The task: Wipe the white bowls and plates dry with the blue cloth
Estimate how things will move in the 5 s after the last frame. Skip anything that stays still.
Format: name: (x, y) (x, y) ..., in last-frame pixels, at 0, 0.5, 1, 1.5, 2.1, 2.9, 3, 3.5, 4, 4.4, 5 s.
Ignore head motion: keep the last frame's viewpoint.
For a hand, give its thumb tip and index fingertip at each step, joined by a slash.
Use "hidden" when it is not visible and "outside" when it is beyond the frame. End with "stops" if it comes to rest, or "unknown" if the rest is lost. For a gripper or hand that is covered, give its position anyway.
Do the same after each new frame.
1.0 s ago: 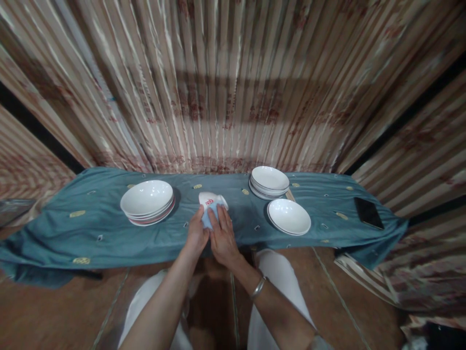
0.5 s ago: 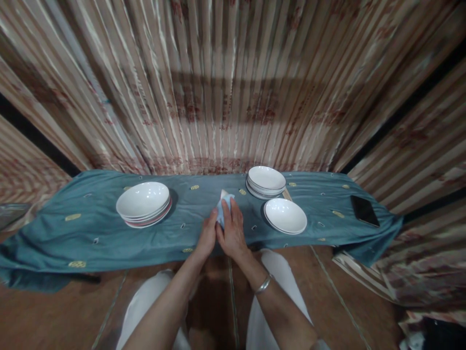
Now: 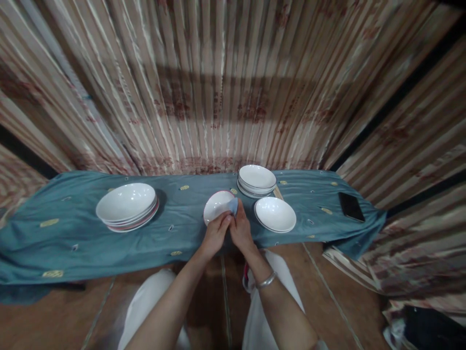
light blue cloth: (232, 207) (242, 209) (236, 206) (235, 191) (210, 203) (220, 223) (223, 223) (255, 223) (296, 224) (311, 226) (307, 229)
white bowl with red rim: (219, 208) (224, 210) (223, 209) (221, 209) (225, 208) (226, 209) (226, 209) (227, 208) (255, 195) (278, 201) (277, 209)
left hand: (230, 217)/(234, 214) (206, 216)/(201, 213) (215, 220)/(211, 213) (216, 220)/(211, 212) (216, 222)/(210, 219) (216, 219)/(212, 213) (217, 219)/(211, 213) (217, 221)/(207, 213) (242, 208)/(234, 198) (265, 210)/(261, 199) (267, 219)/(261, 207)
right hand: (232, 215)/(237, 199) (242, 215)/(238, 205) (235, 208)/(240, 199) (234, 202)/(231, 192) (202, 216)/(195, 209) (231, 228)/(220, 232) (233, 225)/(223, 228) (254, 202)/(245, 198) (288, 204)/(277, 196) (306, 207)/(295, 206) (301, 210)/(293, 214)

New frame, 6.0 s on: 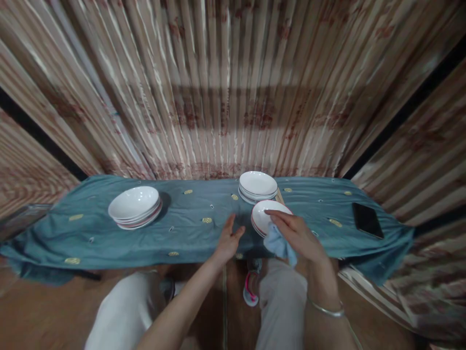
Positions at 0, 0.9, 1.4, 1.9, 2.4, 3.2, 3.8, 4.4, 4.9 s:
light blue cloth: (280, 243) (163, 225) (159, 222) (173, 230) (211, 246) (196, 224) (190, 235) (201, 213) (209, 216)
white bowl with red flower pattern: (134, 202) (134, 202) (131, 206) (145, 201) (191, 216) (192, 217) (195, 220) (198, 219) (198, 217)
right hand: (271, 217)/(261, 214) (156, 208)/(160, 203) (153, 207)/(151, 202) (165, 209)/(169, 200) (210, 223)/(211, 219) (198, 220)/(194, 214) (187, 234)/(182, 230) (198, 224)/(192, 213) (209, 220)/(205, 214)

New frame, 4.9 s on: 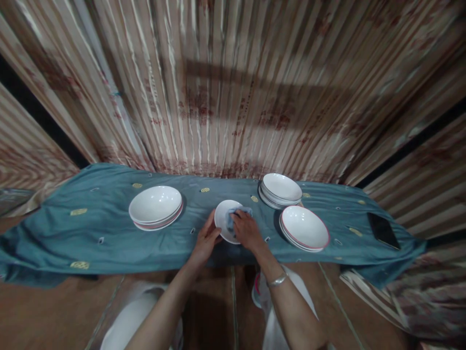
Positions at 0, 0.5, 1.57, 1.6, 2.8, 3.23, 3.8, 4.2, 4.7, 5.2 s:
light blue cloth: (234, 218) (237, 231) (220, 211) (220, 210) (241, 215) (244, 223) (230, 232) (223, 218) (226, 214) (234, 221)
right hand: (235, 223)/(229, 215) (235, 225)/(233, 230) (224, 217)/(217, 204) (224, 217)/(218, 204) (244, 219)/(241, 214) (246, 227)/(245, 233) (233, 230)/(232, 236) (226, 223)/(219, 220) (229, 220)/(222, 213) (236, 221)/(234, 224)

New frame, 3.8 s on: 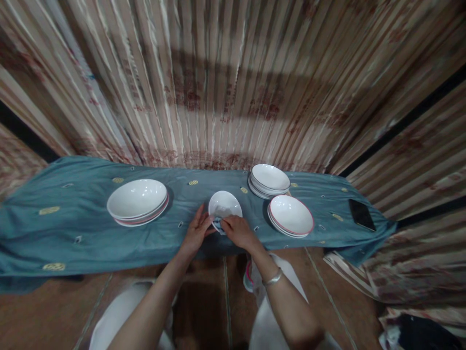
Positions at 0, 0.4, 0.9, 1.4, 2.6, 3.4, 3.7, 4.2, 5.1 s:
light blue cloth: (218, 224) (211, 211) (214, 206) (222, 213) (214, 212) (226, 205) (231, 207) (238, 216) (224, 243)
left hand: (212, 216)/(204, 204) (211, 214)/(205, 202) (211, 215)/(206, 202) (211, 215)/(206, 202) (215, 214)/(212, 203) (218, 217)/(216, 203) (218, 217)/(214, 202) stops
right hand: (221, 222)/(220, 228) (214, 215)/(207, 212) (217, 212)/(211, 206) (225, 213)/(223, 215) (218, 212)/(209, 203) (231, 197)/(228, 190) (236, 202)/(236, 197) (242, 216)/(241, 212) (223, 229)/(217, 221)

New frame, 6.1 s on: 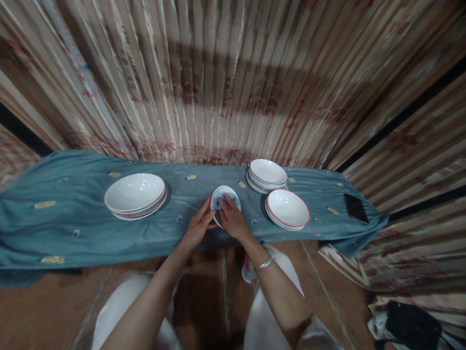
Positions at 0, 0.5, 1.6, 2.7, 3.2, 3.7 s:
light blue cloth: (221, 201) (220, 213) (218, 206) (223, 230) (216, 199) (228, 200)
left hand: (216, 210)/(212, 196) (214, 210)/(210, 197) (214, 210)/(212, 197) (205, 203)/(212, 197) (216, 211)/(212, 199) (216, 211)/(213, 198)
right hand: (221, 211)/(217, 199) (224, 219)/(216, 216) (218, 209)/(214, 198) (221, 227)/(214, 227) (221, 203)/(212, 195) (234, 198)/(231, 189)

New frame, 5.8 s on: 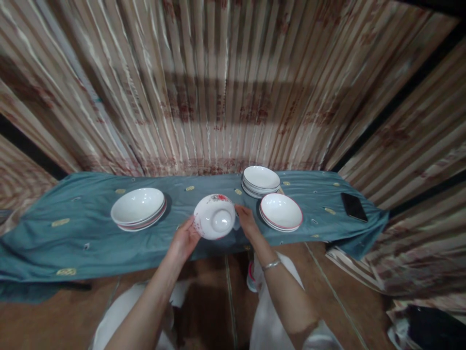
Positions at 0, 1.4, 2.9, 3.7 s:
light blue cloth: (237, 221) (208, 201) (219, 199) (224, 195)
left hand: (196, 216)/(198, 211) (203, 219)/(207, 218) (204, 216)/(206, 220) (206, 218)/(207, 215)
right hand: (235, 204)/(236, 213) (212, 211)/(211, 196) (226, 201)/(219, 197) (230, 198)/(223, 194)

